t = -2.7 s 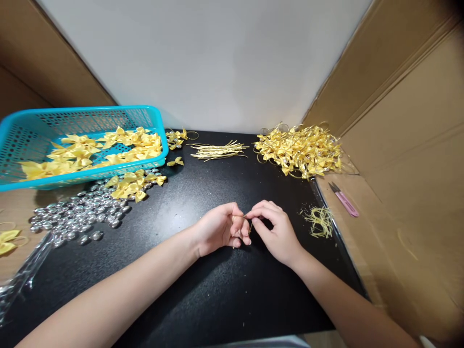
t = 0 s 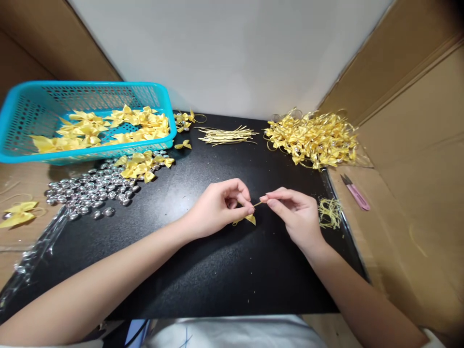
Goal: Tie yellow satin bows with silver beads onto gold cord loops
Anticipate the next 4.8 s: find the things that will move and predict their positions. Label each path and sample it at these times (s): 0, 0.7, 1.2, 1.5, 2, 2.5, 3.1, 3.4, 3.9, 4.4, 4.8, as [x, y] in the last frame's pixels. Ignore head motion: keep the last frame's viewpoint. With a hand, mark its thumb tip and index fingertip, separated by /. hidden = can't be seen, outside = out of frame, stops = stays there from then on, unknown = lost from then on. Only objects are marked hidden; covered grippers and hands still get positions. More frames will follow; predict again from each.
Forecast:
gold cord with needle: [258, 203] [273, 191] [274, 190] [277, 189] [261, 202] [251, 208] [254, 204] [254, 206] [253, 207] [254, 213] [254, 213]
left hand: [257, 210]/[246, 205] [244, 209]/[236, 211] [247, 207]/[238, 205] [247, 209]/[238, 205] [245, 208]/[238, 205] [245, 209]/[238, 206] [244, 212]/[238, 208] [241, 212]/[237, 208] [239, 205]/[242, 205] [241, 211]/[242, 208] [237, 212]/[243, 208]
right hand: [266, 200]/[265, 197] [306, 175]/[309, 173] [308, 172]/[310, 172] [312, 170]/[315, 170] [264, 198]/[264, 185] [253, 207]/[253, 215] [261, 200]/[261, 208] [261, 202]/[259, 210] [260, 204]/[260, 212] [258, 212]/[260, 220] [260, 211]/[261, 219]

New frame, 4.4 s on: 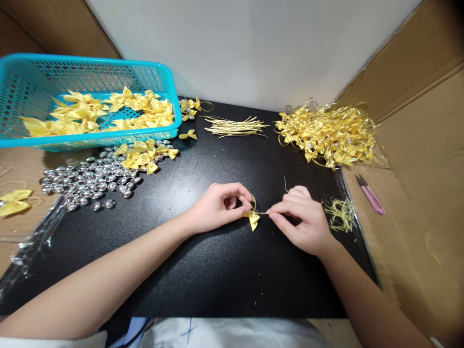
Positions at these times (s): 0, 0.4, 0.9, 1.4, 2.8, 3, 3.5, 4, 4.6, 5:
gold cord with needle: [265, 213] [264, 213] [267, 211] [257, 210] [256, 205] [257, 205] [260, 212] [259, 213] [259, 213] [267, 229]
right hand: [270, 212]/[271, 220] [272, 211]/[272, 219] [278, 210]/[278, 215] [259, 210]/[256, 211] [259, 214]/[256, 220] [264, 210]/[261, 218] [269, 213]/[267, 217] [266, 214]/[264, 219] [265, 214]/[264, 219] [271, 216]/[269, 219]

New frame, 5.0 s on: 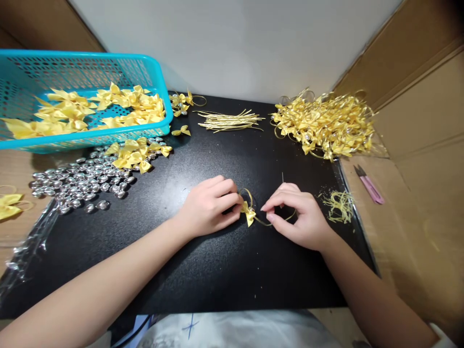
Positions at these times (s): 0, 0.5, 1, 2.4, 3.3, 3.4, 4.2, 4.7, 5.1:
gold cord with needle: [265, 223] [253, 193] [247, 194] [260, 212] [270, 212] [258, 208] [253, 206] [261, 198] [272, 210]
right hand: [267, 211]/[266, 214] [250, 203]/[249, 206] [250, 207]/[250, 209] [251, 203]/[252, 210] [254, 206]/[253, 201] [246, 212]/[248, 206] [244, 223]/[259, 214] [251, 231]/[251, 229] [305, 226]/[306, 217]

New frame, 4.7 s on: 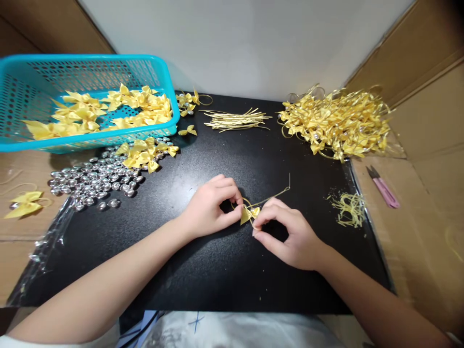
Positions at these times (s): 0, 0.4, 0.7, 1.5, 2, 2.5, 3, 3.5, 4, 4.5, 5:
yellow satin bow with silver bead: [249, 214] [250, 206] [251, 205] [246, 204] [239, 193] [229, 215] [224, 226] [233, 223] [233, 225] [249, 221] [246, 214]
gold cord with needle: [268, 199] [279, 212] [275, 215] [270, 219] [295, 204] [309, 196] [305, 198] [271, 216] [252, 204] [273, 216] [274, 217]
left hand: [243, 205]/[239, 210] [240, 202]/[237, 207] [241, 204]/[239, 210] [238, 201]/[238, 207] [234, 193]/[231, 196] [236, 210]/[235, 210] [238, 225]/[240, 225] [236, 196]/[235, 197] [216, 213]/[220, 216] [249, 215]/[247, 219] [251, 209]/[246, 212]
right hand: [257, 232]/[257, 232] [314, 232]/[315, 222] [295, 225]/[305, 220] [322, 247]/[322, 236] [430, 218]/[428, 203] [428, 160]/outside [426, 148]/outside [313, 217]/[320, 223] [276, 217]/[281, 223] [256, 216]/[250, 206] [257, 212]/[258, 216]

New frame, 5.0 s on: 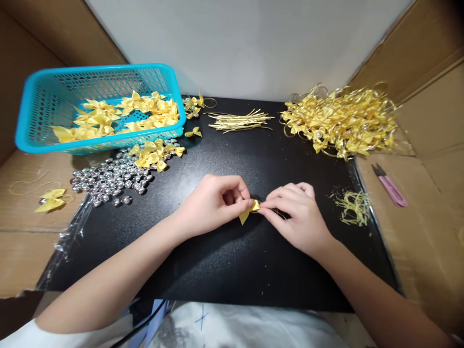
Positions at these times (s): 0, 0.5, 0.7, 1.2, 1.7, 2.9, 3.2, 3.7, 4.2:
yellow satin bow with silver bead: [249, 210] [250, 202] [258, 204] [265, 204] [261, 197] [259, 202] [260, 204] [253, 205] [253, 201]
gold cord with needle: [276, 213] [256, 210] [276, 215] [281, 221] [268, 213] [267, 223] [256, 227] [256, 221] [257, 223]
left hand: [253, 205]/[248, 207] [252, 198]/[244, 199] [261, 208]/[254, 209] [267, 206]/[262, 204] [256, 205]/[250, 211] [255, 209]/[249, 215] [255, 210]/[258, 211] [253, 212]/[258, 215] [254, 210]/[253, 214]
right hand: [259, 208]/[260, 212] [262, 228]/[266, 228] [262, 208]/[259, 201] [269, 197]/[270, 199] [272, 206]/[268, 205] [260, 210]/[265, 220] [260, 215]/[268, 227] [259, 214]/[260, 224] [256, 217]/[263, 229]

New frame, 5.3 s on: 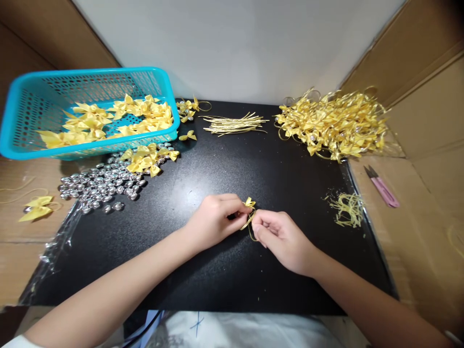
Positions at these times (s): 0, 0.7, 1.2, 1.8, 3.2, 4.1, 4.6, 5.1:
yellow satin bow with silver bead: [249, 206] [224, 185] [234, 187] [233, 218] hidden [244, 227] [237, 227] [234, 221]
gold cord with needle: [251, 224] [257, 210] [260, 220] [257, 204] [251, 207] [256, 216] [269, 228] [260, 227]
left hand: [248, 214]/[251, 218] [226, 183]/[221, 186] [220, 170]/[218, 166] [230, 182]/[244, 190] [254, 205]/[248, 224] [250, 205]/[248, 225] [247, 218]/[255, 225] [229, 201]/[248, 187]
right hand: [253, 227]/[263, 240] [278, 241]/[284, 259] [280, 252]/[275, 266] [268, 223]/[265, 233] [263, 215]/[253, 212] [263, 227]/[269, 233] [286, 242]/[293, 248] [287, 246]/[296, 250]

